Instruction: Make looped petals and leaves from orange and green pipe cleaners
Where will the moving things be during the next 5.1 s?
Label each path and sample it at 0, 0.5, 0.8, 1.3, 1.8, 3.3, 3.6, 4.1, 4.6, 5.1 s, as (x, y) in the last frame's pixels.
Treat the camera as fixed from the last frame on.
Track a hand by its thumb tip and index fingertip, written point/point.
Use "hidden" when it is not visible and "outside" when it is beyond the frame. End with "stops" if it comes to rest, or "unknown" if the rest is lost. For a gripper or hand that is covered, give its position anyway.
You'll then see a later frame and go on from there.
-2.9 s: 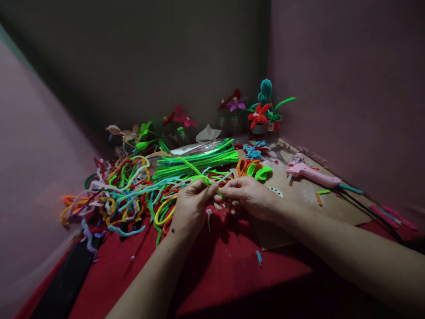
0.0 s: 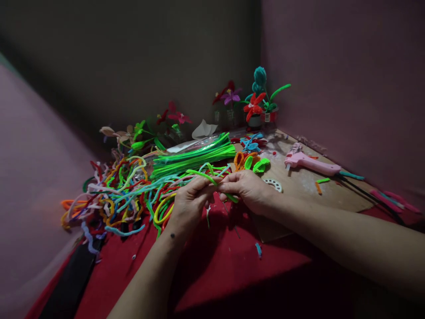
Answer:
green pipe cleaner: (212, 181) (214, 187) (212, 187) (220, 180) (214, 196) (213, 186) (211, 187) (218, 195) (216, 192) (214, 190)
left hand: (220, 187)/(222, 183) (214, 190)/(220, 191) (218, 193)/(218, 199) (222, 193)/(225, 191) (216, 196)/(221, 190) (217, 193)/(216, 204) (215, 194)/(211, 207) (212, 192)/(208, 202) (208, 190)/(206, 197) (210, 189)/(209, 189)
right hand: (217, 189)/(222, 196) (219, 195)/(221, 197) (223, 195)/(222, 203) (223, 184)/(224, 190) (220, 193)/(222, 196) (221, 196)/(220, 202) (221, 185)/(211, 185) (221, 188)/(221, 194) (222, 195)/(223, 204) (219, 191)/(218, 195)

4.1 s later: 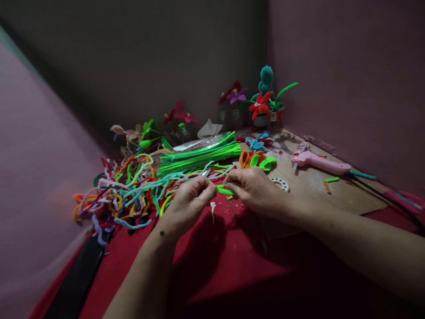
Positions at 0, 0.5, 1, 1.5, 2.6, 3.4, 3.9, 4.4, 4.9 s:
green pipe cleaner: (224, 191) (222, 188) (220, 186) (219, 186) (223, 191) (222, 188) (224, 189) (223, 189) (222, 180)
left hand: (218, 187)/(214, 197) (214, 185)/(212, 193) (216, 184)/(215, 184) (212, 183)/(209, 183) (219, 189)/(222, 189) (220, 180)/(218, 182) (220, 179)/(218, 183) (218, 177)/(218, 184) (228, 180)/(216, 194)
right hand: (227, 184)/(227, 190) (228, 191)/(229, 200) (225, 187)/(224, 191) (224, 189)/(228, 194) (223, 198)/(226, 200) (217, 191)/(220, 196) (213, 193)/(223, 202) (221, 193)/(224, 202) (225, 191)/(227, 201)

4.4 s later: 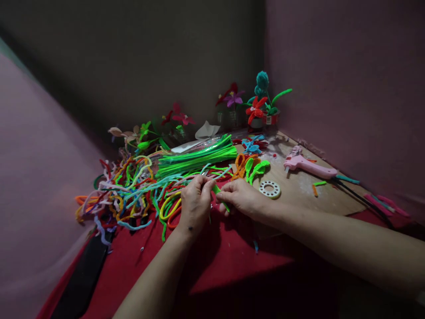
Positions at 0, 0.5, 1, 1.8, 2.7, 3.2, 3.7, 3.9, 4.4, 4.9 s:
green pipe cleaner: (219, 193) (218, 185) (218, 189) (218, 188) (223, 179) (224, 181) (224, 183) (223, 182) (225, 183) (225, 185)
left hand: (214, 182)/(215, 188) (223, 185)/(213, 198) (221, 178)/(213, 190) (222, 179)/(221, 184) (221, 191)/(225, 193) (222, 194)/(222, 201) (222, 195)/(222, 201) (221, 197)/(223, 201) (224, 196)/(222, 191) (228, 196)/(228, 188)
right hand: (217, 197)/(219, 206) (221, 195)/(223, 205) (219, 196)/(220, 197) (220, 191)/(226, 192) (226, 189)/(230, 188) (226, 193)/(230, 190) (227, 193)/(233, 193) (225, 194)/(232, 194) (227, 195)/(235, 193) (228, 197)/(229, 198)

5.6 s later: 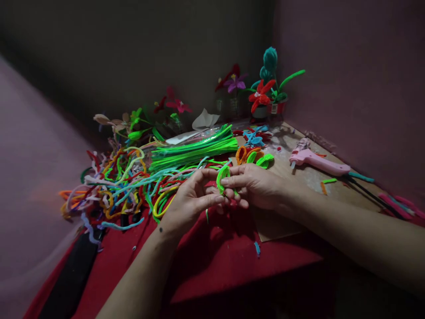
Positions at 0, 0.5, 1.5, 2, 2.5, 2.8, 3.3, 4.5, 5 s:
green pipe cleaner: (223, 178) (223, 176) (229, 179) (228, 186) (226, 189) (221, 178) (218, 176) (221, 181) (221, 181)
left hand: (225, 197)/(220, 176) (229, 187)/(221, 176) (226, 183)/(224, 185) (230, 187)/(225, 190) (227, 194)/(231, 199) (221, 190)/(222, 196) (224, 187)/(220, 189) (219, 193)/(217, 192) (219, 193)/(218, 192)
right hand: (221, 186)/(222, 186) (221, 181)/(225, 182) (225, 183)/(229, 186) (223, 175)/(226, 180) (221, 176)/(223, 180) (220, 181)/(226, 190) (220, 180)/(227, 181) (226, 188)/(232, 196) (227, 188)/(234, 197)

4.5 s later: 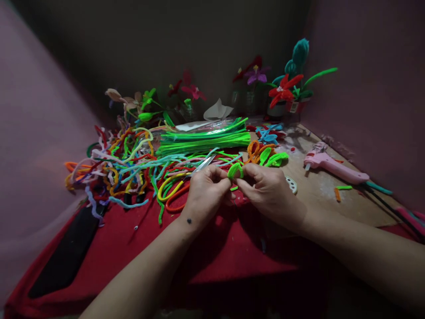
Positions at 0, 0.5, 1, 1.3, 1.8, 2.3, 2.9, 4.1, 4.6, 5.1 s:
green pipe cleaner: (235, 171) (236, 171) (237, 168) (237, 166) (240, 174) (242, 178) (245, 177) (241, 179) (240, 180) (234, 168)
left hand: (231, 183)/(230, 182) (231, 183)/(230, 182) (235, 178)/(235, 176) (235, 175)/(237, 174) (236, 175)/(235, 179) (234, 185)/(236, 189) (248, 186)/(241, 195) (247, 187)/(231, 197) (246, 188)/(231, 197) (240, 183)/(235, 189)
right hand: (239, 179)/(246, 188) (240, 179)/(248, 188) (237, 177)/(238, 186) (237, 173)/(236, 181) (237, 165)/(239, 177) (237, 164)/(246, 168) (241, 159)/(251, 171) (238, 163)/(249, 175) (235, 165)/(246, 178) (234, 173)/(242, 180)

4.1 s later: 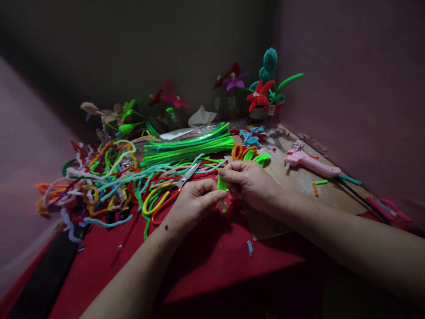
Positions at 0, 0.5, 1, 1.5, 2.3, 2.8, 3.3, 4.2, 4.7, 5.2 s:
green pipe cleaner: (222, 185) (221, 187) (215, 175) (212, 173) (218, 177) (219, 175) (221, 177) (220, 177) (214, 173) (212, 176)
left hand: (229, 193)/(214, 204) (227, 194)/(213, 205) (221, 189)/(217, 196) (217, 184)/(217, 191) (216, 190)/(217, 194) (216, 188)/(219, 189) (213, 187)/(216, 190) (213, 185)/(216, 189) (214, 181)/(212, 181) (212, 185)/(213, 187)
right hand: (217, 170)/(229, 181) (214, 172)/(227, 185) (214, 180)/(223, 187) (216, 182)/(219, 185) (220, 190)/(220, 191) (220, 187)/(218, 188) (216, 189)/(214, 184) (221, 183)/(220, 186) (215, 183)/(218, 184) (215, 185)/(219, 190)

